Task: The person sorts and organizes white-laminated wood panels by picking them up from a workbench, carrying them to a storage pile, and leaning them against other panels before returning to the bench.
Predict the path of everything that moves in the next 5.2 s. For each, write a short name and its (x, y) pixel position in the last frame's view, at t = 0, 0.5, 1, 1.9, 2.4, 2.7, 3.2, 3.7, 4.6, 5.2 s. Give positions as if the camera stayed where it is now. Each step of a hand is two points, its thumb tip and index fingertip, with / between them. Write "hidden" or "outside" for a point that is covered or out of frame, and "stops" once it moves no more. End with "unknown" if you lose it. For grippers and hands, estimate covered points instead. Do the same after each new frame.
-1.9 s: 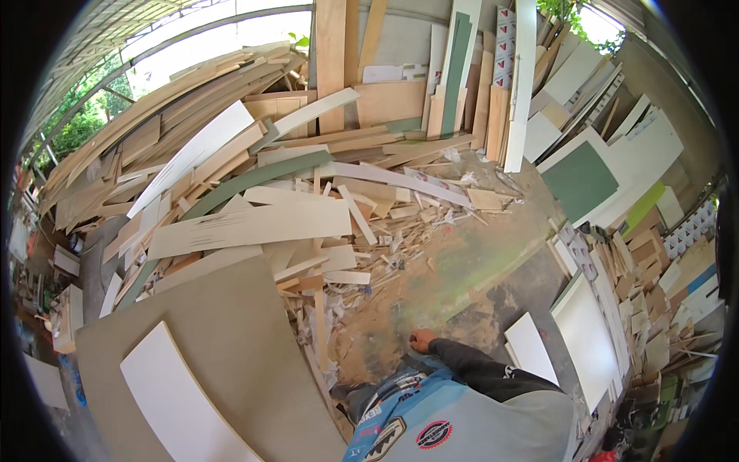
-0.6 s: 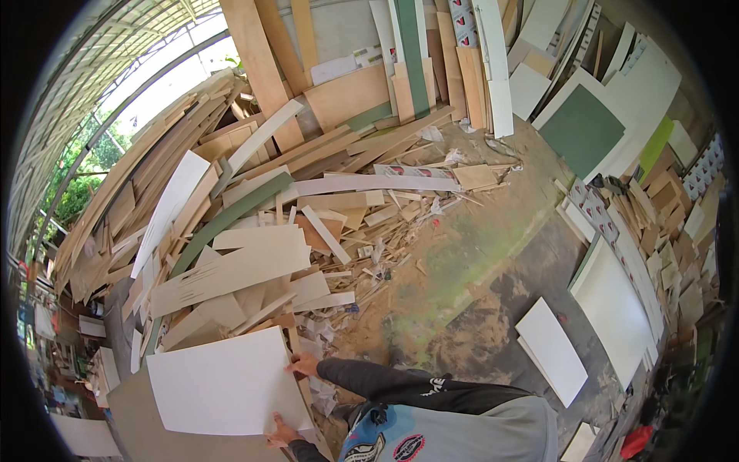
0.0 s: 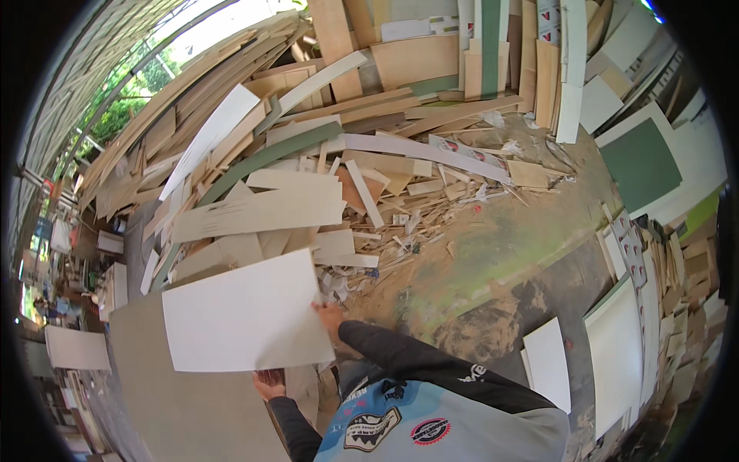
white laminated panel: (242, 318) (281, 305) (280, 305) (216, 303) (270, 273) (296, 232) (276, 211) (261, 227) (252, 218) (252, 218)
left hand: (252, 374)/(259, 369) (256, 352)/(265, 342) (265, 345)/(273, 335) (263, 322)/(270, 315) (344, 294)/(331, 291) (361, 254)/(346, 252) (311, 229)/(313, 227) (286, 238)/(291, 240) (359, 227)/(361, 234) (446, 230)/(445, 235)
right hand: (311, 305)/(317, 313) (364, 276)/(365, 288) (368, 272)/(369, 287) (304, 286)/(304, 294) (346, 250)/(334, 247) (372, 227)/(363, 224) (319, 205)/(315, 201) (358, 212)/(356, 212) (477, 273)/(477, 275) (528, 255)/(525, 255)

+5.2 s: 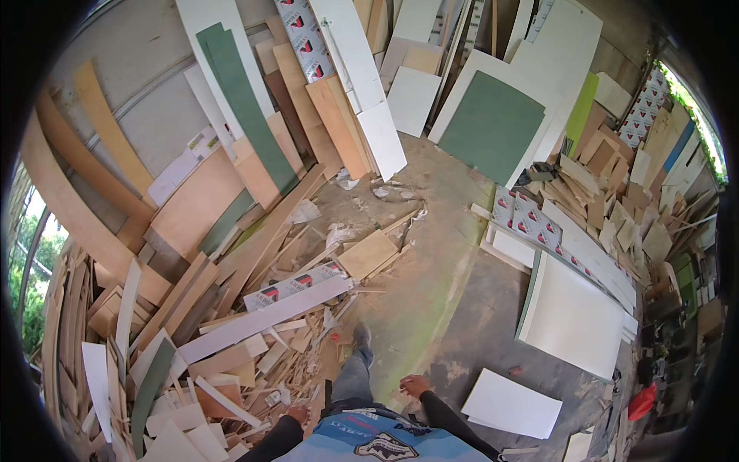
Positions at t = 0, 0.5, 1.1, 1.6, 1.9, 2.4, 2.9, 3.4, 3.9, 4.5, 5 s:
long white laminated panel: hidden hidden hidden hidden hidden hidden hidden hidden (228, 67) (228, 67) (248, 88)
left hand: (308, 409)/(311, 412) (326, 294)/(324, 294) (343, 222)/(344, 225) (328, 253)/(325, 257) (295, 231)/(292, 233) (238, 129)/(236, 130) (239, 52)/(226, 45) (239, 56)/(224, 47) (232, 55)/(219, 49) stops
right hand: (402, 382)/(400, 382) (431, 305)/(430, 306) (425, 234)/(425, 238) (378, 182)/(380, 183) (351, 178)/(354, 179) (328, 137)/(330, 141) (298, 73)/(298, 64) (297, 60)/(300, 46) (299, 62)/(304, 51) (289, 54)/(289, 55) (245, 95)/(249, 95)

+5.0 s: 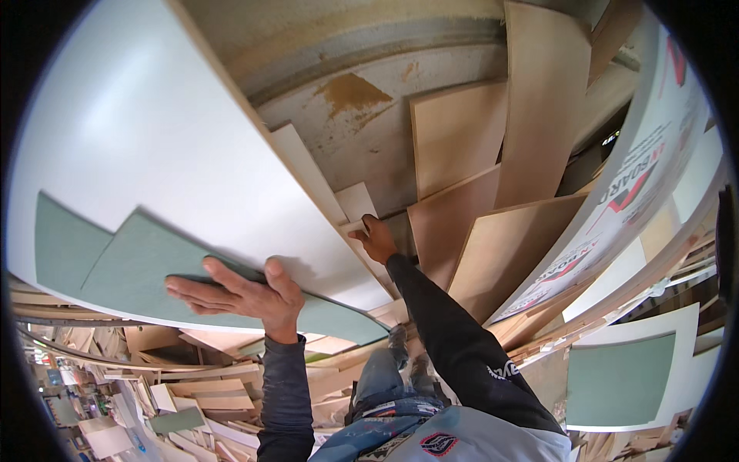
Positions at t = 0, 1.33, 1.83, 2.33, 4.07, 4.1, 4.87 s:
long white laminated panel: (360, 245) outside (680, 265) (648, 440) outside outside outside
left hand: (275, 266)/(205, 257) (264, 256)/(219, 240) (269, 266)/(218, 249) (534, 390)/(548, 386) outside outside outside

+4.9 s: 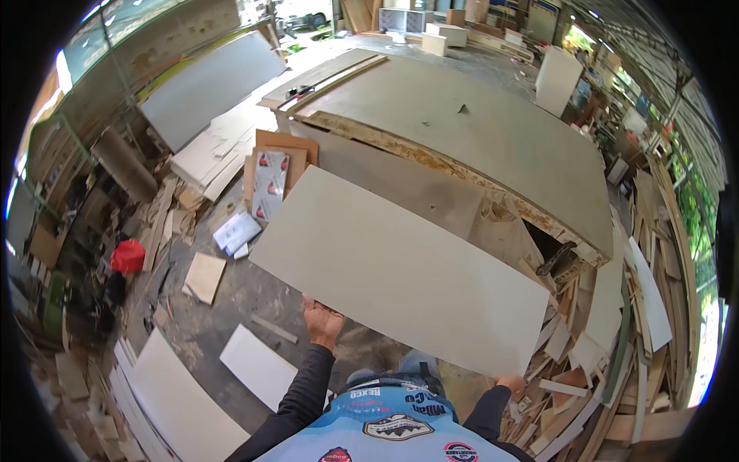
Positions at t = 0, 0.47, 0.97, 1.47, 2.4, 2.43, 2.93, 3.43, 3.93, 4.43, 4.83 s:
long white laminated panel: (404, 271) (401, 193) (379, 144) (374, 139) (393, 146) (394, 148) (400, 129) (390, 126) (390, 127) (389, 122) (385, 123)
left hand: (306, 298)/(323, 287) (313, 196)/(325, 189) (309, 142)/(317, 140) (320, 143)/(322, 148) (324, 131)/(325, 135) (324, 132)/(324, 136) (379, 161)/(383, 142) (385, 167)/(382, 149) (378, 160)/(379, 146) (348, 146)/(353, 131) (341, 139)/(345, 125)
right hand: (513, 374)/(512, 375) (498, 296)/(498, 300) (471, 214)/(466, 215) (445, 203)/(452, 204) (472, 202)/(456, 205) (478, 209)/(463, 211) (572, 261)/(567, 270) (583, 266)/(577, 276) (570, 235)/(572, 244) (407, 148)/(411, 145) (377, 145)/(387, 137)

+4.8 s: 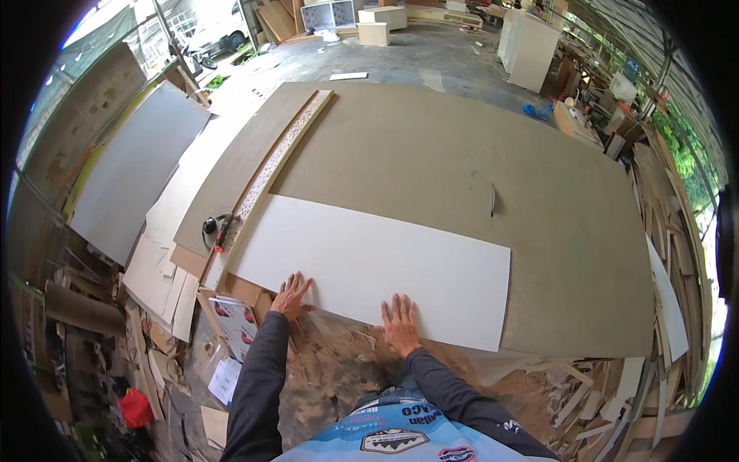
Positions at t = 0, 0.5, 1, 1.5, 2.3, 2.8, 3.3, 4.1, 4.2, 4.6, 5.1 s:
long white laminated panel: (372, 266) (369, 264) (370, 248) (369, 234) (386, 224) (396, 217) (401, 207) (405, 189) hidden hidden hidden
left hand: (313, 311)/(309, 279) (297, 302)/(296, 270) (305, 286)/(306, 256) (311, 275)/(310, 245) unknown
right hand: (376, 326)/(385, 302) (376, 325)/(383, 301) (387, 307)/(395, 283) unknown

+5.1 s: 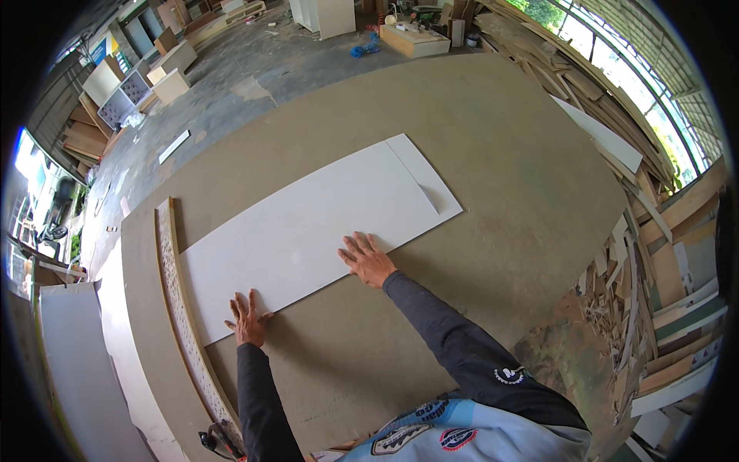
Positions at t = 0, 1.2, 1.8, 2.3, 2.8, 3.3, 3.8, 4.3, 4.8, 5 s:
long white laminated panel: hidden (298, 197) (278, 165) (309, 164) (335, 240) (497, 270) (537, 279) (560, 223) (584, 201) (584, 201)

